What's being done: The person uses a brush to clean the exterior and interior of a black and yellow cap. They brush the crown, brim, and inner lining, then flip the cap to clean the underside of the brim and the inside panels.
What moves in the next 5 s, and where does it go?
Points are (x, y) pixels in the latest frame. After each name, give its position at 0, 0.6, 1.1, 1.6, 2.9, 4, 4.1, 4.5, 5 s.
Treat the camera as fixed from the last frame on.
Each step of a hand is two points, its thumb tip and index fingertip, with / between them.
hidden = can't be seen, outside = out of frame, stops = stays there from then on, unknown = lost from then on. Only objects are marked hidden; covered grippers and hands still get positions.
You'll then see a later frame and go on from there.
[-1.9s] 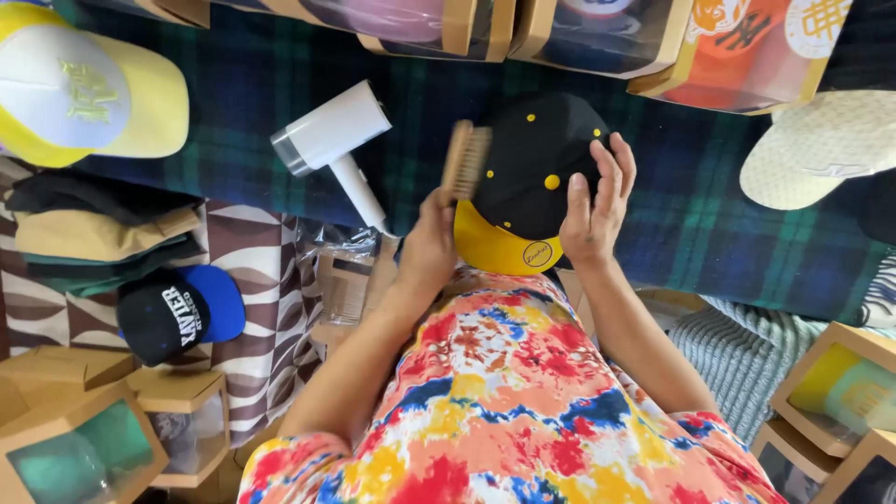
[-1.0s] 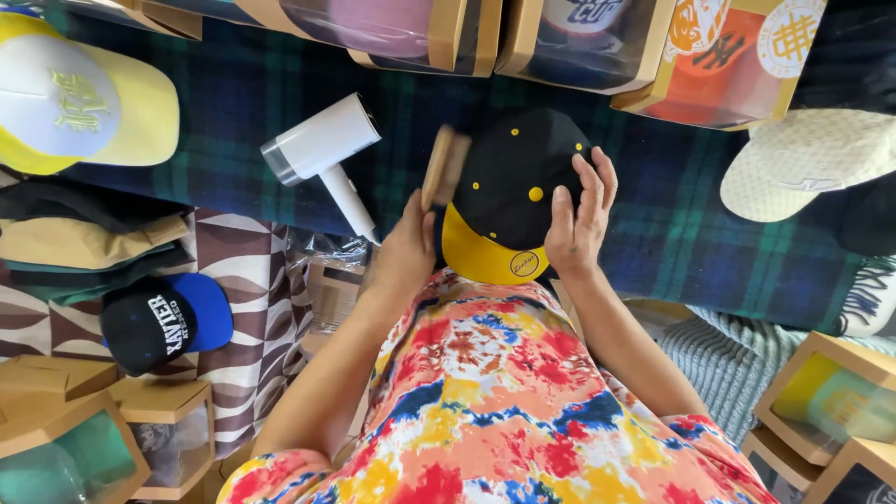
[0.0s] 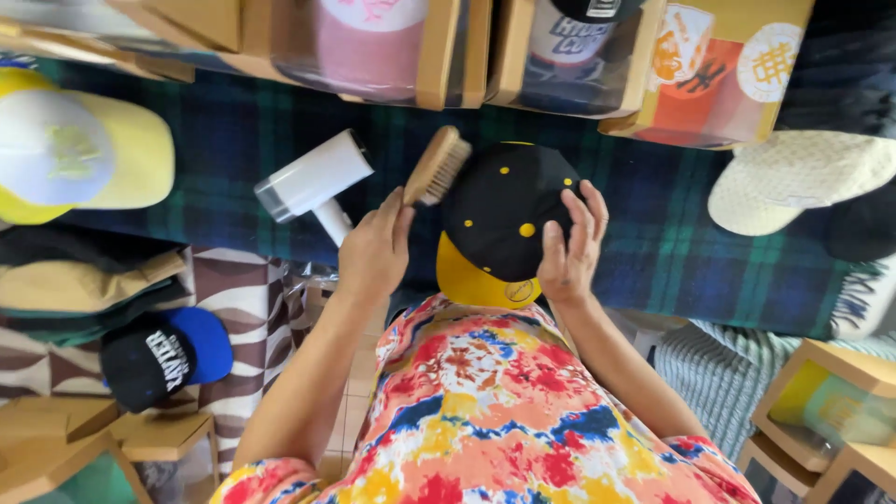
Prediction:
wooden bristle brush: (433, 171) (446, 142) (561, 197) (533, 153) (588, 195) (585, 182) (603, 170) (578, 199) (589, 206)
left hand: (411, 211)/(401, 191) (421, 172)/(410, 180) (518, 268)/(529, 249) (522, 267)/(534, 254) (523, 234)/(520, 224) (505, 230)/(505, 228) (505, 227)/(505, 225) (505, 230)/(507, 226) (479, 254)/(481, 225)
right hand: (555, 222)/(568, 194) (550, 220)/(567, 209) (568, 251)/(591, 207) (561, 179)/(561, 162) (595, 233)/(593, 216) (605, 222)/(617, 194) (618, 215)/(633, 184) (591, 222)/(587, 211) (600, 252)/(612, 235)

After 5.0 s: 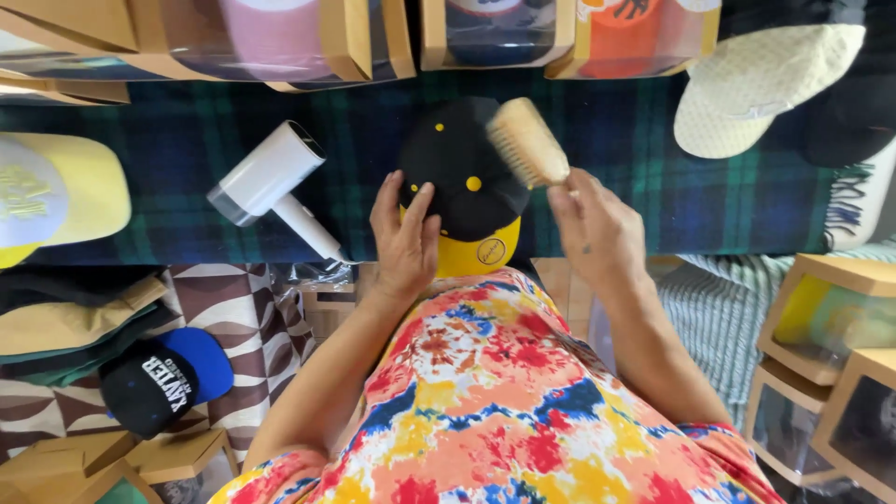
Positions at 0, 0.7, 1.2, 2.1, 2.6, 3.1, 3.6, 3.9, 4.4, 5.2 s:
wooden bristle brush: (533, 148) (480, 187) (564, 121) (552, 195) (551, 155) (420, 198) (424, 178) (350, 165) (371, 210) (474, 182)
left hand: (433, 217)/(429, 187) (418, 233)/(403, 209) (414, 235)/(412, 235) (413, 234)/(414, 236) (412, 233)/(414, 236) (442, 236)/(442, 229) (401, 214)/(384, 216) (339, 194)/(329, 206) (359, 227)/(366, 252) (455, 225)/(433, 231)
right hand: (552, 193)/(561, 174) (514, 215)/(528, 215) (580, 153)/(594, 150) (555, 232)/(542, 241) (553, 193)/(567, 212) (447, 269)/(449, 240) (492, 222)/(493, 212) (496, 208)/(498, 200) (477, 202)/(487, 194) (533, 148)/(532, 140)

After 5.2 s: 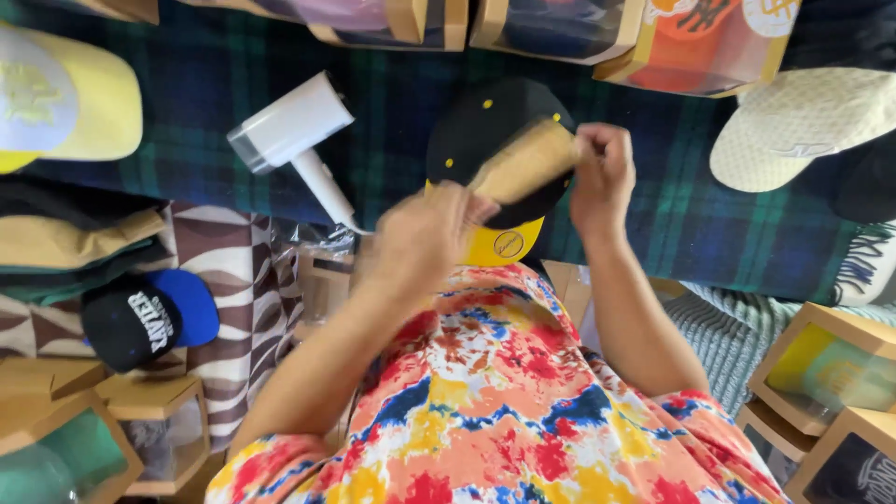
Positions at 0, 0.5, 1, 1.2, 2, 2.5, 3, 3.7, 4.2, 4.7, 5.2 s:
wooden bristle brush: (518, 168) (477, 203) (403, 202) (453, 259) (413, 194) (594, 187) (634, 208) (517, 266) (479, 276) (462, 263) (486, 261)
left hand: (490, 209)/(465, 211) (456, 240)/(446, 238) (395, 232)/(398, 246) (435, 281)/(420, 285) (420, 250)/(410, 249) (434, 228)/(428, 211) (435, 225)/(434, 211) (424, 218)/(433, 216) (418, 216)/(431, 219) (424, 214)/(436, 216) (430, 215)/(434, 217)
right hand: (581, 145)/(580, 137) (542, 124)/(548, 93) (545, 123)/(552, 94) (545, 122)/(552, 93) (426, 290)/(435, 248) (604, 233)/(609, 232) (632, 252)/(646, 255) (532, 286)/(546, 276) (503, 296)/(513, 285) (488, 282)/(492, 281) (510, 279)/(515, 267)

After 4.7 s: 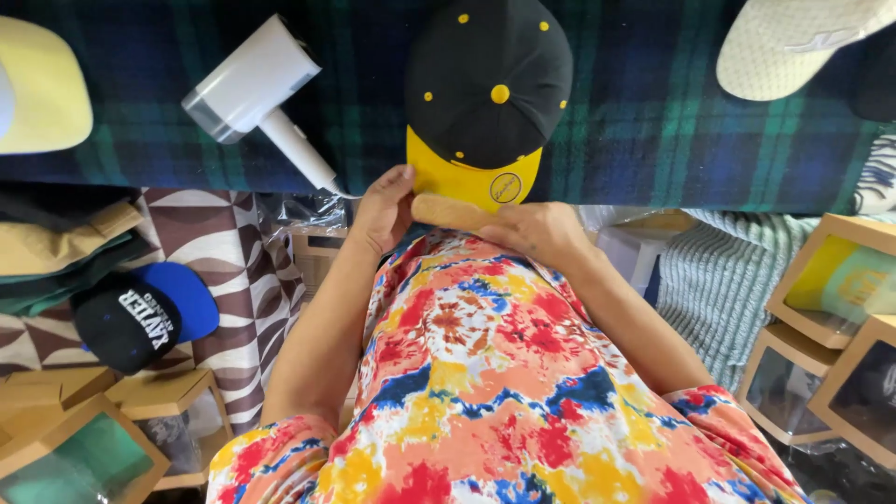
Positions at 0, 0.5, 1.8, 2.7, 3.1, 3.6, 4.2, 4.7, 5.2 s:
wooden bristle brush: (458, 216) (482, 211) (586, 97) (582, 58) (604, 91) (539, 7) (556, 27) (588, 22) (556, 71)
left hand: (411, 167)/(423, 168) (417, 167)/(422, 170) (432, 170)/(437, 177) (505, 156)/(499, 142) (507, 125)/(492, 127) stops
right hand: (487, 232)/(492, 231) (511, 226)/(514, 214) (591, 138)/(568, 169) (586, 103)/(582, 121) (604, 139)/(597, 135) (588, 49)/(578, 42) (591, 87)/(594, 48) (629, 53)/(611, 58) (582, 124)/(575, 111)

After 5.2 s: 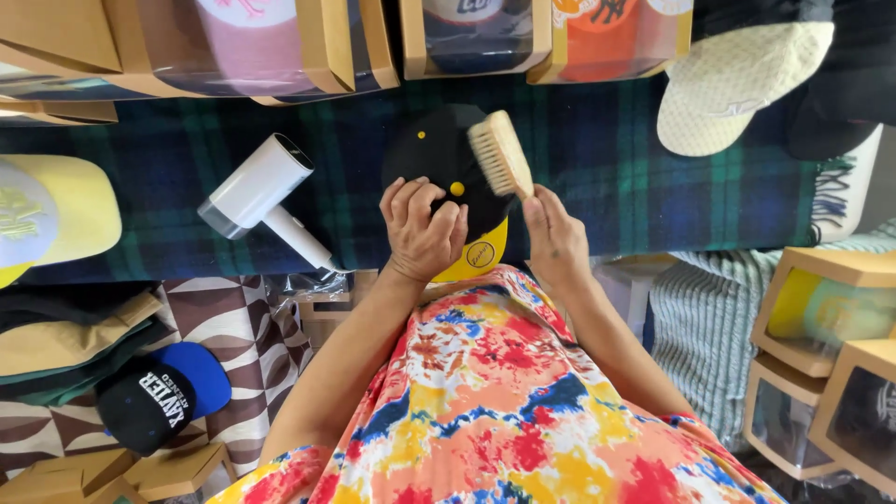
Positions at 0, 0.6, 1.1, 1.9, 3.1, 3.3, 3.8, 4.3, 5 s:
wooden bristle brush: (505, 160) (537, 185) (526, 141) (456, 108) (477, 167) (389, 103) (378, 133) (360, 175) (393, 201)
left hand: (464, 207)/(452, 211) (464, 206)/(455, 211) (460, 205)/(450, 208) (427, 132)/(408, 135) (443, 180)/(444, 162) (373, 127)/(359, 119) (359, 149)/(356, 172) (346, 206)/(339, 204) (384, 245)/(381, 226)
right hand: (532, 201)/(528, 189) (546, 225)/(524, 238) (541, 169)/(535, 183) (450, 234)/(450, 223) (453, 227)/(455, 217) (449, 226)/(452, 218) (452, 222)/(457, 219) (471, 199)/(481, 167) (488, 154)/(493, 116)

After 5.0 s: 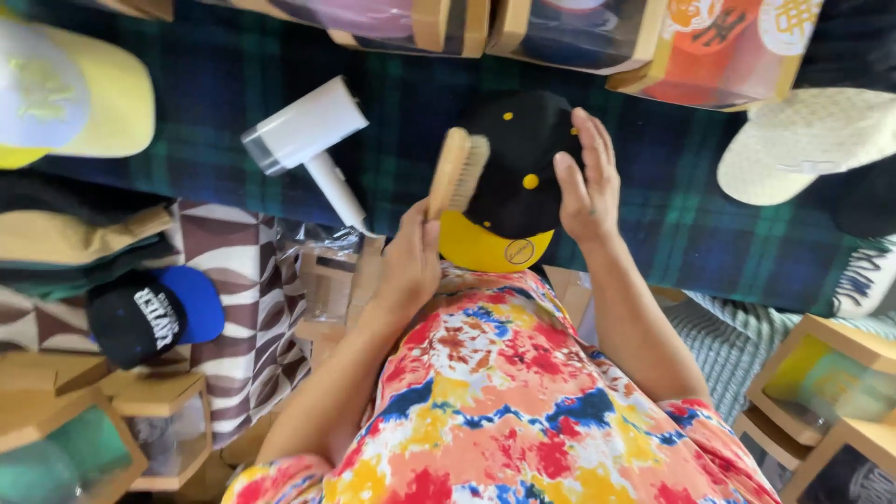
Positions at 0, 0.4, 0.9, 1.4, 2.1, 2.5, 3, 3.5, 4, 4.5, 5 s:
wooden bristle brush: (452, 178) (529, 193) (487, 201) (527, 185) (419, 190) (465, 160) (520, 74) (522, 168) (531, 125) (553, 187) (576, 221)
left hand: (433, 220)/(432, 200) (489, 233)/(487, 204) (452, 242)/(450, 209) (482, 214)/(483, 183) (406, 222)/(408, 224) (500, 219)/(498, 216) (449, 222)/(440, 186) (451, 226)/(439, 182) stops
right hand: (562, 154)/(579, 116) (565, 153)/(580, 114) (571, 154)/(578, 120) (577, 150)/(586, 121) (577, 152)/(586, 121) (508, 234)/(504, 192) (564, 81)/(559, 72) (569, 216)/(562, 205) (566, 155)/(575, 161) (571, 242)/(577, 234) (577, 260)/(579, 260)

